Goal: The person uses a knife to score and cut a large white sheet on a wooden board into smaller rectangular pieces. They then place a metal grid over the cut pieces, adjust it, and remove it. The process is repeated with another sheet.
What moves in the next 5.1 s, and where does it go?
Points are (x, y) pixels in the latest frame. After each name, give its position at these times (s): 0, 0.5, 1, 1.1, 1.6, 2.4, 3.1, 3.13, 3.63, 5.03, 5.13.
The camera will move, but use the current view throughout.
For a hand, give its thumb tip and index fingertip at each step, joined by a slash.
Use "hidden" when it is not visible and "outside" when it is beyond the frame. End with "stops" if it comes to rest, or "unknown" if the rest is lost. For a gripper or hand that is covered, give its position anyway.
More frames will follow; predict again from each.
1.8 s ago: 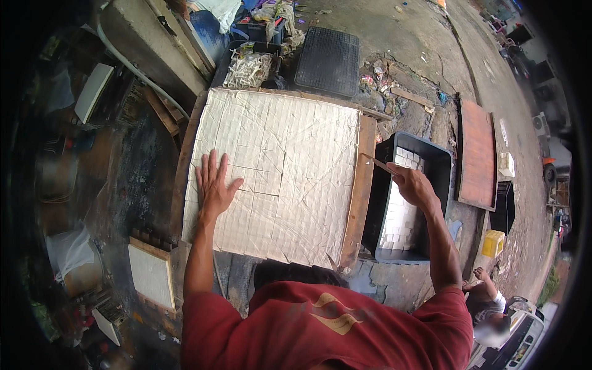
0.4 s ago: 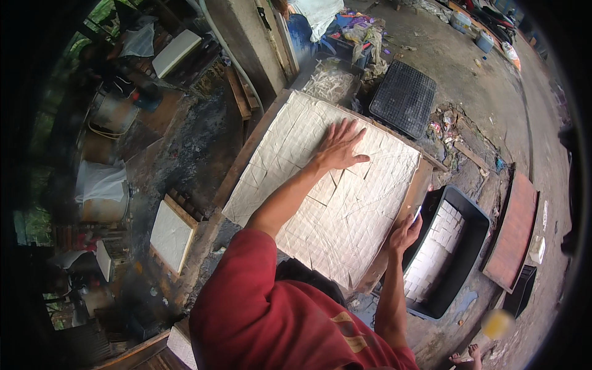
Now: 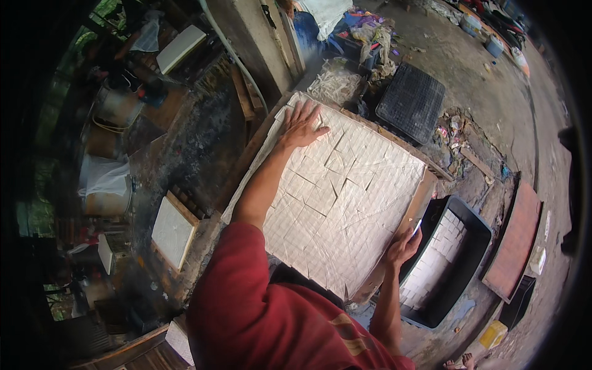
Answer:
knife: (416, 228) (414, 221) (414, 215) (416, 217) (418, 216) (426, 225) (416, 215) (418, 216) hidden (293, 298) (279, 284)
left hand: (328, 130)/(316, 104) (394, 178)/(392, 145) (409, 201)/(409, 167) (403, 220)/(403, 185) (349, 252)/(348, 217) (299, 190)/(289, 157) (352, 193)/(345, 161) (357, 196)/(349, 163) (341, 245)/(337, 214) (216, 313)/(218, 313) (204, 302)/(204, 297)
right hand: (411, 228)/(414, 223) (409, 223)/(412, 219) (410, 218)/(414, 213) (412, 218)/(415, 213) (414, 219)/(417, 214) (422, 223)/(421, 225) (411, 216)/(414, 213) (412, 217)/(415, 213) (411, 218)/(414, 213) (293, 312)/(305, 306) (281, 297)/(293, 293)

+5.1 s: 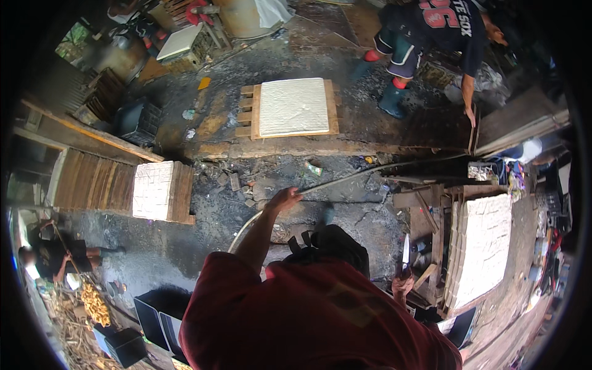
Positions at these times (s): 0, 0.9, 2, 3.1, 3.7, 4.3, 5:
knife: (406, 255) (348, 131) (345, 119) (446, 304) (468, 314) (471, 307) (458, 319)
wooden board with white tofu slab: (294, 107) (292, 110) (292, 94) (440, 203) (475, 239) stops
left hand: (303, 196)/(296, 190) (249, 124)/(247, 130) (233, 73)/(233, 79) (433, 105)/(423, 107) (491, 169)/(485, 170) (487, 176)/(481, 170) (467, 165)/(456, 168)
right hand: (399, 266)/(403, 270) (342, 129)/(343, 136) (340, 119)/(339, 128) (437, 301)/(430, 301) (467, 309)/(460, 310) (466, 307)/(460, 310) (455, 314)/(447, 314)

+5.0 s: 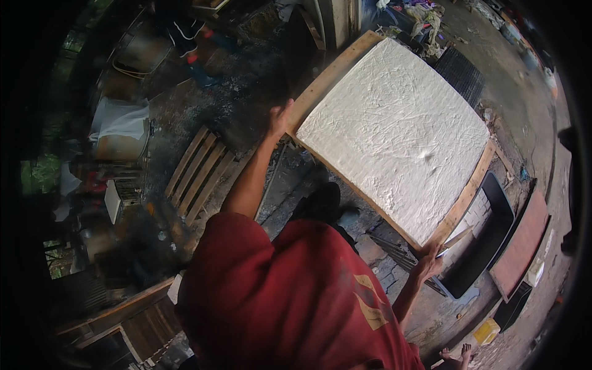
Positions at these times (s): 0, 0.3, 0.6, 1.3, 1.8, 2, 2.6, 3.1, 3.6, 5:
knife: (451, 243) (450, 246) (455, 260) (405, 275) (376, 281) (366, 270) (313, 265) (309, 297) (308, 300) (446, 328)
metal grid with narrow rods: (398, 252) (398, 252) (398, 252) (398, 252) (398, 252) (398, 252) (398, 252) (398, 252) (414, 254) (447, 226)
left hand: (290, 102)/(285, 117) (331, 112)/(312, 85) (367, 182)/(385, 154) (370, 134)/(380, 99) (406, 106)/(399, 78) (425, 89)/(417, 62) (426, 76)/(415, 53) (428, 287)/(445, 278) (413, 253)/(417, 241) (345, 213)/(369, 153)
right hand: (439, 244)/(435, 245) (439, 246)/(437, 242) (441, 260)/(441, 259) (344, 271)/(339, 274) (368, 277)/(366, 277) (356, 272)/(352, 273) (296, 259)/(295, 255) (302, 293)/(296, 294) (304, 296)/(296, 291) (434, 324)/(428, 316)

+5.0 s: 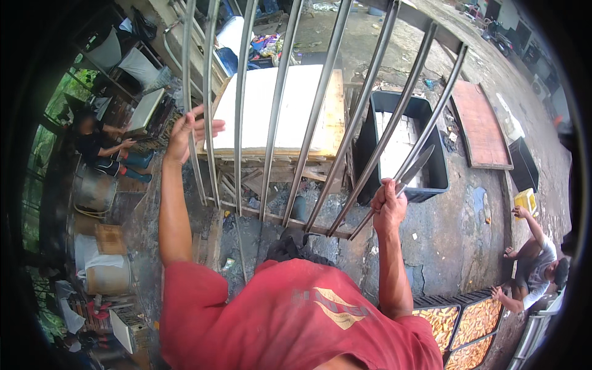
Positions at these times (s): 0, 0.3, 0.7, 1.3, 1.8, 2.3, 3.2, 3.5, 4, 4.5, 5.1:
knife: (411, 173) (352, 127) (339, 111) (339, 83) (346, 128) (253, 169) (255, 64) (252, 70) (236, 128) (269, 76) (279, 65)
metal grid with narrow rods: (310, 116) (275, 133) (278, 123) (283, 132) (274, 123) (274, 117) stops
left hand: (189, 111)/(207, 105) (206, 116)/(213, 115) (227, 114)/(226, 99) (239, 91)/(236, 84) (216, 151)/(216, 138) (216, 161)/(225, 151) (239, 102)/(241, 92) (235, 102)/(238, 92) (241, 97)/(243, 87) (249, 101)/(253, 91) (249, 105)/(253, 92)
right hand: (392, 180)/(383, 183) (339, 139)/(339, 141) (331, 118)/(333, 120) (331, 89)/(336, 90) (332, 136)/(341, 135) (248, 185)/(250, 187) (247, 66)/(250, 65) (246, 70)/(248, 70) (233, 129)/(233, 128) (262, 77)/(265, 77) (274, 65)/(275, 64)

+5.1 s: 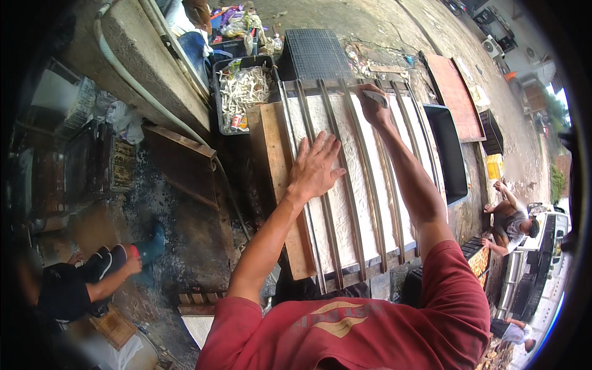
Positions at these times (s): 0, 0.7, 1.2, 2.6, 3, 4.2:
knife: (371, 95) (398, 111) (426, 250) (432, 153) (452, 240) (449, 285)
right hand: (359, 91)/(358, 88) (385, 103)/(385, 99) (415, 240)/(415, 240) (421, 149)/(420, 148) (444, 236)/(443, 236) (450, 279)/(447, 278)

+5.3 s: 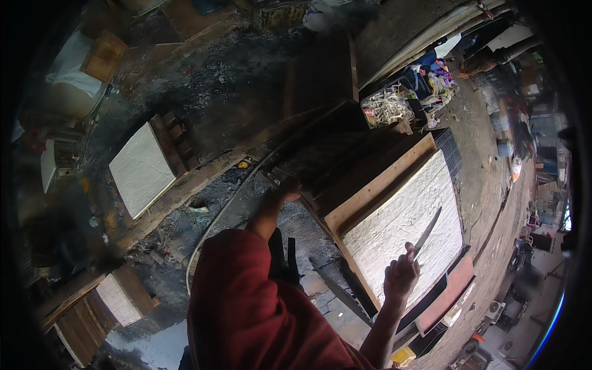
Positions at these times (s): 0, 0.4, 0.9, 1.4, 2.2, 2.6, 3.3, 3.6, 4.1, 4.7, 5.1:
knife: (425, 237) (369, 123) (508, 246) (447, 286) (447, 281) (449, 271) (411, 304) (414, 290) (393, 254) (415, 245) (422, 282)
metal grid with wide flat slats: (310, 166) (313, 145) (391, 220) (416, 237) (405, 246) (402, 241) (403, 233) stops
left hand: (298, 193)/(301, 178) (301, 197)/(299, 191) (282, 140)/(265, 133) (392, 162)/(388, 150) (330, 218)/(319, 208) (326, 204)/(314, 193) (412, 299)/(416, 292) (395, 274)/(397, 268) (365, 275)/(362, 247) (378, 260)/(380, 229) (379, 261)/(378, 230)
right hand: (414, 252)/(408, 252) (339, 138)/(343, 144) (485, 249)/(483, 241) (437, 284)/(438, 285) (444, 273)/(440, 284) (441, 263)/(440, 271) (420, 313)/(400, 317) (402, 295)/(409, 278) (379, 252)/(377, 248) (403, 241)/(402, 234) (412, 275)/(411, 274)

